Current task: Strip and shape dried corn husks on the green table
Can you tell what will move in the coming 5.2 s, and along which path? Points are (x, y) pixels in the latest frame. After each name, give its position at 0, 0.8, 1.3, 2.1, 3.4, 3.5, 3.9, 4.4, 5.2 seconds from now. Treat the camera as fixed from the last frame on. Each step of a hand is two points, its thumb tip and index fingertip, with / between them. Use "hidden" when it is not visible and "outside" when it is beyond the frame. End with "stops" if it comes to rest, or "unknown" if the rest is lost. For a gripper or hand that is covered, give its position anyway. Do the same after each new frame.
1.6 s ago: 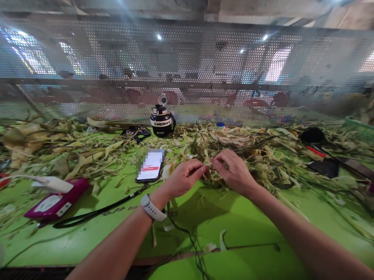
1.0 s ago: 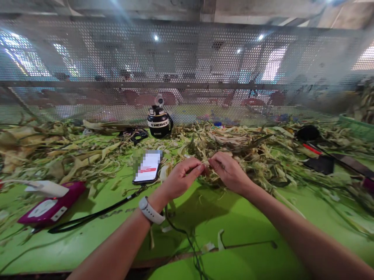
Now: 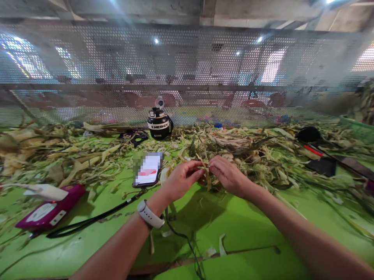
left hand: (207, 172)/(206, 167) (205, 168)/(204, 167) (206, 170)/(207, 166) (200, 167)/(198, 164) (205, 176)/(209, 176) (204, 176)/(211, 177) (206, 175)/(209, 178) (205, 179)/(208, 181) (207, 179)/(212, 182)
right hand: (211, 169)/(211, 174) (210, 173)/(208, 166) (208, 171)/(209, 169) (211, 174)/(206, 165) (206, 169)/(206, 169) (206, 169)/(207, 170) (206, 169)/(207, 169) (206, 171)/(205, 172) (206, 172)/(210, 172)

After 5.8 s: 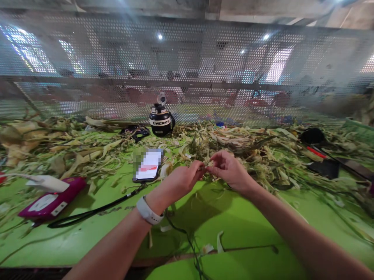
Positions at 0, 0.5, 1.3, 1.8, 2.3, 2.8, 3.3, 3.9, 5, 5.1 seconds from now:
thin dried corn husk strip: (206, 166) (208, 169) (207, 162) (204, 164) (203, 161) (205, 162) (207, 162) (207, 162) (194, 163) (194, 163)
left hand: (204, 174)/(204, 170) (199, 176)/(207, 167) (207, 168)/(211, 172) (206, 168)/(210, 168) (205, 167)/(206, 171) (204, 168)/(212, 167) (209, 169)/(213, 171) (207, 166)/(205, 176) (178, 145)/(180, 147) (177, 144)/(180, 146)
right hand: (206, 168)/(211, 162) (208, 176)/(206, 175) (209, 167)/(206, 167) (205, 171)/(202, 173) (209, 163)/(207, 161) (208, 164)/(206, 166) (211, 163)/(210, 164) (211, 160)/(208, 167) (211, 177)/(216, 176) (211, 179)/(214, 179)

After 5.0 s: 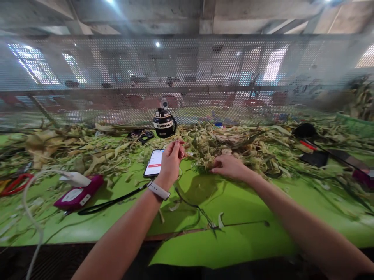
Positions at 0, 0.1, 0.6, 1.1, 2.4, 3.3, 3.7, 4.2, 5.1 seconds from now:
thin dried corn husk strip: (196, 158) (195, 158) (194, 151) (191, 145) (202, 148) (195, 153) (201, 154) (204, 162) (207, 164)
left hand: (182, 142)/(184, 144) (181, 141)/(183, 143) (184, 140)/(186, 141) (171, 136)/(173, 136) (192, 148)/(192, 150) (194, 148)/(193, 154) (200, 153)/(201, 157) (204, 157)/(204, 162) (204, 167)/(204, 170)
right hand: (212, 170)/(216, 170) (212, 171)/(215, 172) (208, 157)/(207, 156) (208, 145)/(211, 151) (218, 133)/(216, 136) (227, 147)/(226, 150) (210, 158)/(208, 156) (207, 164)/(210, 170) (211, 162)/(215, 166)

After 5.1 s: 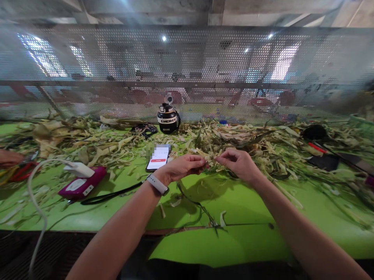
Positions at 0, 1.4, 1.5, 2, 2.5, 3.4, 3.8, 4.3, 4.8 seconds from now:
thin dried corn husk strip: (211, 162) (212, 162) (212, 162) (226, 186) (205, 158) (218, 169) (212, 163) (200, 155) (205, 159)
left hand: (208, 164)/(208, 168) (210, 161)/(206, 167) (210, 162)/(206, 168) (223, 194)/(220, 205) (197, 149)/(197, 153) (202, 175)/(204, 182) (205, 164)/(208, 170) (195, 149)/(194, 156) (197, 153)/(198, 156)
right hand: (215, 160)/(219, 164) (217, 159)/(220, 162) (219, 159)/(222, 161) (225, 155)/(227, 157) (211, 167)/(213, 170) (228, 158)/(222, 157) (215, 163)/(214, 168) (220, 160)/(218, 167) (214, 161)/(218, 170)

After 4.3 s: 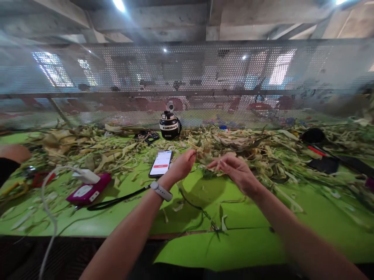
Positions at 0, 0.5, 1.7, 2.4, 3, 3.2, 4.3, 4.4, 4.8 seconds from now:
thin dried corn husk strip: (200, 159) (205, 164) (226, 176) (202, 163) (202, 155) (205, 156) (207, 156) (208, 157) (209, 160)
left hand: (195, 155)/(195, 161) (197, 158)/(198, 161) (212, 187)/(219, 192) (198, 154)/(200, 156) (197, 155)/(201, 156) (201, 157)/(204, 159) (204, 161)/(208, 161) (205, 162)/(209, 161) (208, 167)/(213, 165)
right hand: (219, 164)/(217, 171) (213, 166)/(217, 174) (227, 155)/(238, 163) (206, 176)/(216, 182) (233, 154)/(229, 151) (217, 159)/(213, 157) (216, 157)/(217, 156) (214, 158)/(212, 156) (212, 158)/(212, 159)

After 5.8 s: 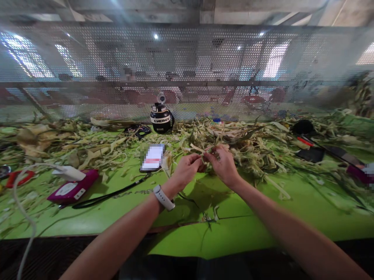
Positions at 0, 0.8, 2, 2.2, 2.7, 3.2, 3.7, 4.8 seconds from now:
thin dried corn husk strip: (203, 155) (203, 154) (198, 155) (202, 154) (203, 154) (201, 156) (202, 159) (205, 166)
left hand: (206, 160)/(205, 167) (206, 157)/(206, 159) (196, 154)/(198, 161) (198, 155)/(199, 162) (200, 157)/(201, 163) (203, 159)/(202, 163) (204, 163)/(203, 171) unknown
right hand: (205, 152)/(208, 155) (206, 150)/(209, 151) (204, 158)/(201, 161) (208, 154)/(206, 157) (207, 153)/(208, 159) (202, 157)/(206, 168) (202, 162)/(205, 171) (201, 164)/(210, 170)

